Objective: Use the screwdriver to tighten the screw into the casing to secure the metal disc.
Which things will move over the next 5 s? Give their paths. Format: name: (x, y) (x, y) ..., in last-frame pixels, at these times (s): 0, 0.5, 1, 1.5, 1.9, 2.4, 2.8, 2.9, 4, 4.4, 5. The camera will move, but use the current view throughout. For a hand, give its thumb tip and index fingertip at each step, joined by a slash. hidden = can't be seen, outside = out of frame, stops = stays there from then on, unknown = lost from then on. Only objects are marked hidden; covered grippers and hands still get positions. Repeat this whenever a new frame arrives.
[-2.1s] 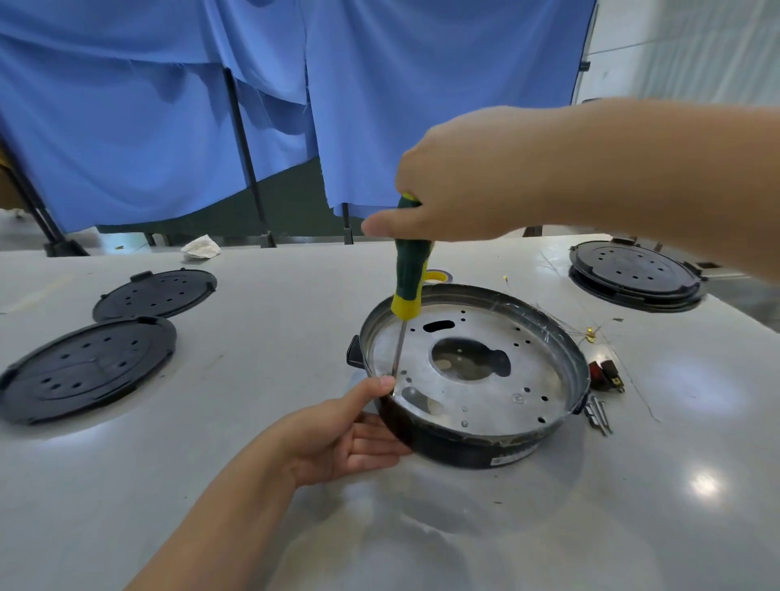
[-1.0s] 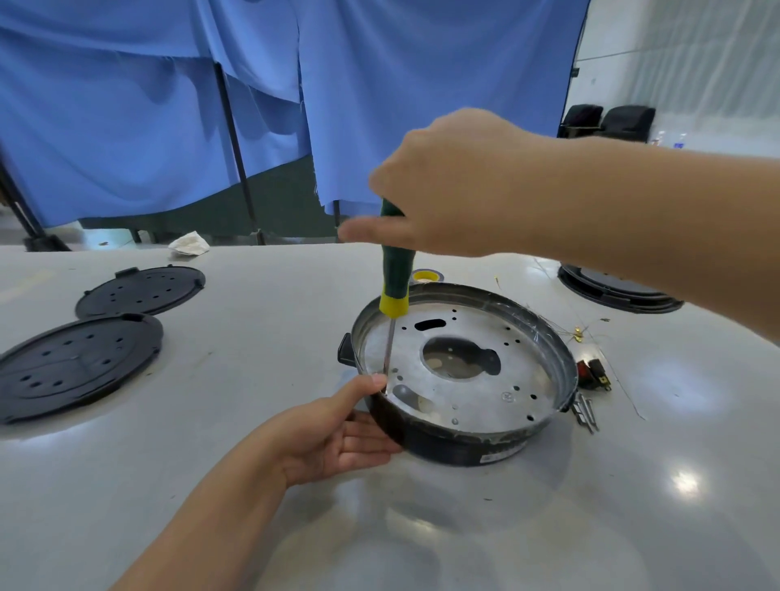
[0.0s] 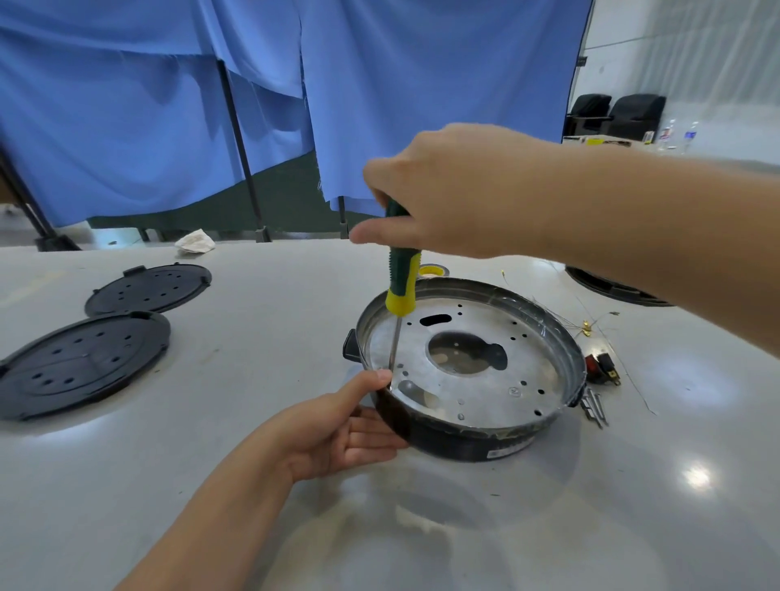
right hand: (348, 220)/(400, 195) (384, 199)/(377, 205) (368, 204)/(419, 206) (365, 224)/(405, 212) (387, 215)/(397, 212) (359, 204)/(434, 207) (344, 225)/(437, 204) (341, 214)/(400, 210) (373, 210)/(432, 214) unknown

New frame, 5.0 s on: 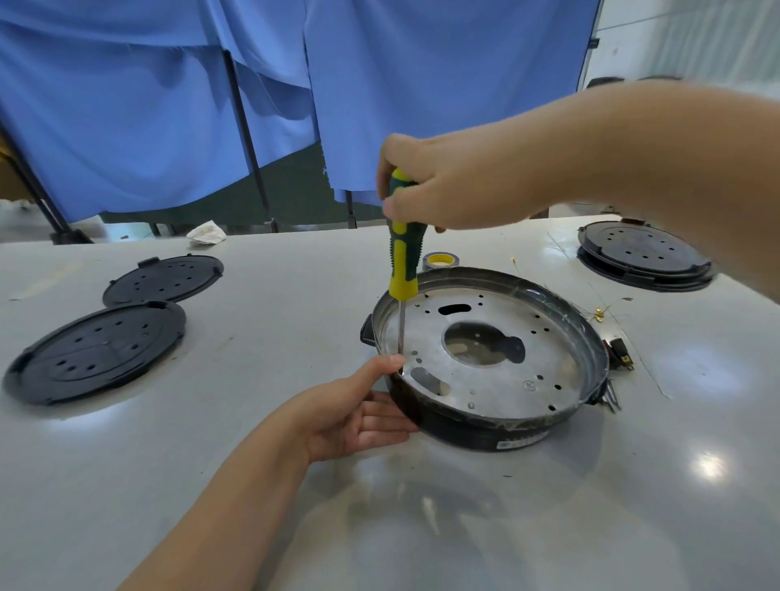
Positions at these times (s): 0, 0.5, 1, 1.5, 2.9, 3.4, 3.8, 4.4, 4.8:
round black casing with metal disc: (486, 357) (489, 358) (489, 358) (489, 359) (491, 355) (464, 358) (453, 351) stops
green and yellow screwdriver: (405, 262) (406, 260) (412, 263) (419, 264) (532, 246) (616, 320) (639, 330) (676, 362) (676, 365)
left hand: (406, 364)/(414, 410) (405, 367)/(413, 409) (406, 364)/(414, 408) (405, 367)/(413, 408) (400, 368)/(408, 396) (373, 348)/(384, 377) (380, 349)/(393, 364) (373, 387)/(394, 366) (372, 380)/(392, 364)
right hand: (371, 193)/(391, 194) (360, 182)/(423, 200) (373, 208)/(410, 210) (386, 203)/(418, 200) (569, 236)/(562, 250) (645, 331)/(595, 327) (611, 345)/(628, 360) (659, 359)/(670, 363) (648, 357)/(651, 346)

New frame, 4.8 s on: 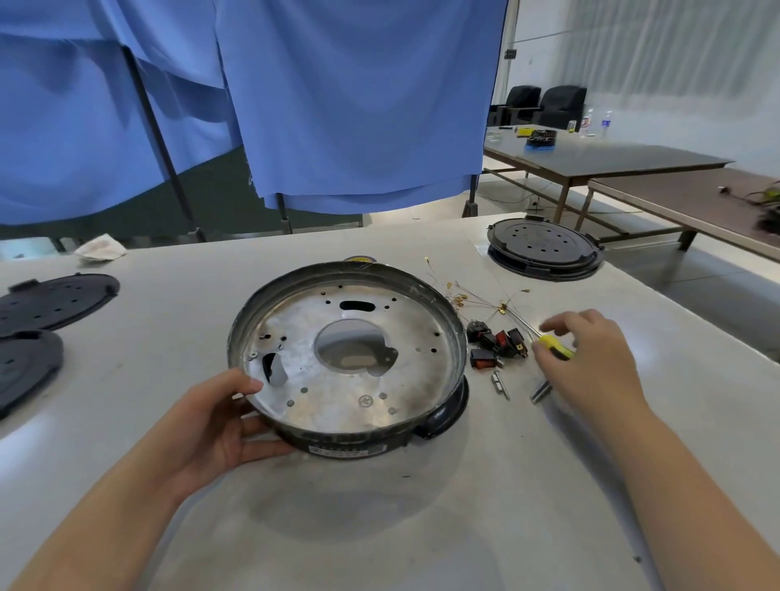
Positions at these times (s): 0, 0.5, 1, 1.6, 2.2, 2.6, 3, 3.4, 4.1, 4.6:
round black casing with metal disc: (349, 358) (347, 357) (348, 358) (342, 347) (338, 340) (336, 326) (335, 320) (332, 321) (305, 306) (286, 298)
small metal nut: (495, 378) (491, 380) (487, 383) (429, 308) hidden hidden hidden hidden (408, 339) (354, 361)
left hand: (260, 395)/(292, 376) (259, 397)/(289, 376) (265, 361)/(290, 367) (238, 335)/(275, 355) (267, 400)/(293, 378) (258, 407)/(286, 373) (254, 411)/(278, 364) (258, 401)/(284, 363) (247, 375)/(299, 350) (245, 358)/(251, 368)
right hand: (534, 344)/(536, 333) (481, 387)/(485, 383) (481, 383)/(489, 386) (434, 296)/(429, 302) (392, 361)/(390, 365) (381, 378)/(383, 374) (379, 381)/(380, 376) (378, 379)/(380, 373) (405, 334)/(404, 330) (353, 371)/(347, 364)

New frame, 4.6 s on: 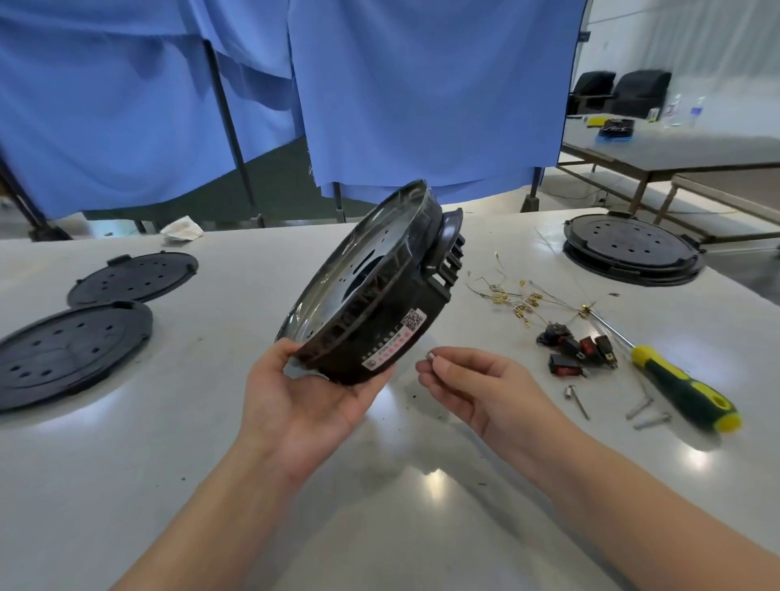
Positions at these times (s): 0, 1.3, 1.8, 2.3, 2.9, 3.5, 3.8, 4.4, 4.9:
round black casing with metal disc: (372, 286) (397, 297) (395, 301) (397, 283) (441, 251) (427, 252) (425, 256) (410, 261) (401, 272)
left hand: (326, 345)/(338, 356) (352, 348)/(392, 322) (356, 357)/(389, 335) (370, 368)/(376, 335) (434, 368)/(453, 352) (446, 365)/(457, 357) (447, 374)/(460, 361) (441, 379)/(465, 363) (423, 382)/(440, 373)
right hand: (435, 368)/(425, 359) (448, 355)/(433, 354) (446, 367)/(432, 358) (466, 336)/(424, 376) (468, 365)/(433, 356) (442, 372)/(436, 376) (462, 376)/(449, 380) (442, 359)/(429, 375) (566, 388)/(575, 380)

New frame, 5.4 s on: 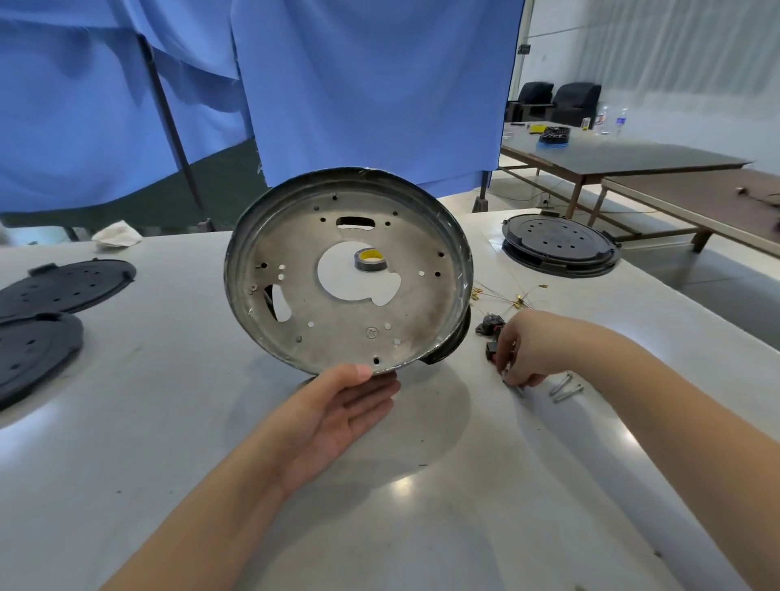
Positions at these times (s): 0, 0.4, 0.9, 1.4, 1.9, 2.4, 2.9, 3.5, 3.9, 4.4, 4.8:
round black casing with metal disc: (349, 273) (345, 277) (341, 273) (348, 273) (357, 275) (352, 272) (356, 275) (345, 273) (336, 272) (332, 275) (351, 281)
green and yellow screwdriver: (563, 356) (563, 356) (563, 356) (563, 356) (563, 356) (563, 356) (563, 356) (563, 356) (563, 356) (588, 361) (598, 363)
long silver screw: (516, 386) (516, 373) (406, 313) (369, 358) (368, 366) (369, 364) (367, 369) (365, 363) (360, 360) (362, 363) (382, 372)
left hand: (369, 375)/(388, 369) (369, 374)/(387, 370) (371, 377)/(381, 361) (371, 377)/(385, 362) (378, 384)/(394, 365) stops
right hand: (505, 381)/(500, 374) (511, 362)/(502, 363) (423, 308)/(419, 298) (380, 356)/(373, 355) (378, 363)/(370, 371) (377, 357)/(377, 363) (369, 359)/(366, 356) (368, 354)/(381, 357) (359, 354)/(379, 344) (434, 271)/(441, 267) (545, 353)/(577, 336)

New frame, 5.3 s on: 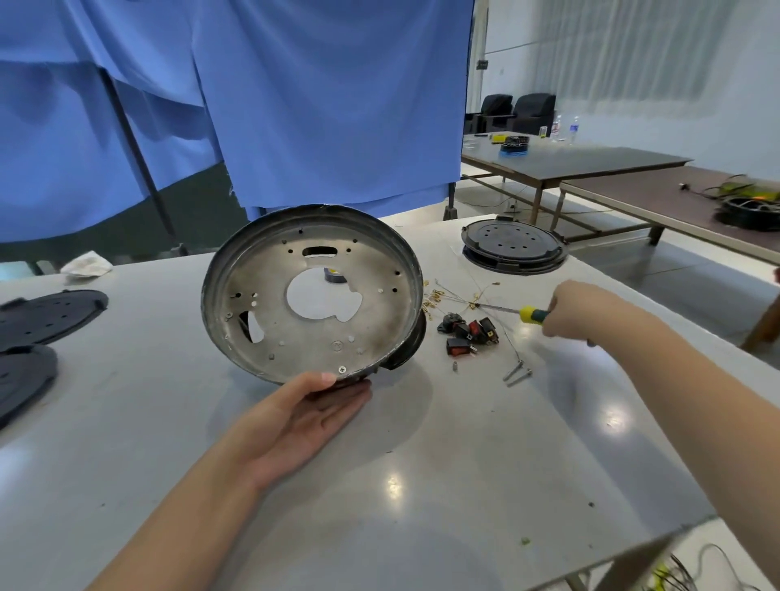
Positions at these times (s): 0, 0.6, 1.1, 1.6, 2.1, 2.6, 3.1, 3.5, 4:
round black casing with metal disc: (313, 296) (305, 295) (298, 296) (296, 299) (293, 300) (288, 302) (282, 302) stops
green and yellow screwdriver: (537, 317) (462, 191) (325, 240) (318, 249) (277, 253) (267, 245) (254, 249) (251, 251) (267, 250)
long silver screw: (342, 369) (337, 369) (329, 366) (328, 367) (326, 368) (322, 367) stops
left hand: (345, 390)/(360, 375) (342, 384)/(352, 376) (327, 377)/(347, 372) (326, 376)/(347, 374) (330, 379)/(346, 374) (323, 375)/(340, 371) (325, 373)/(337, 369) (324, 369)/(335, 364) (318, 371)/(335, 367)
right hand: (549, 325)/(559, 321) (461, 167)/(489, 122) (353, 226)/(351, 163) (348, 238)/(344, 176) (268, 245)/(319, 207) (252, 203)/(329, 197) (260, 228)/(297, 210) (246, 222)/(301, 213) (267, 209)/(318, 201)

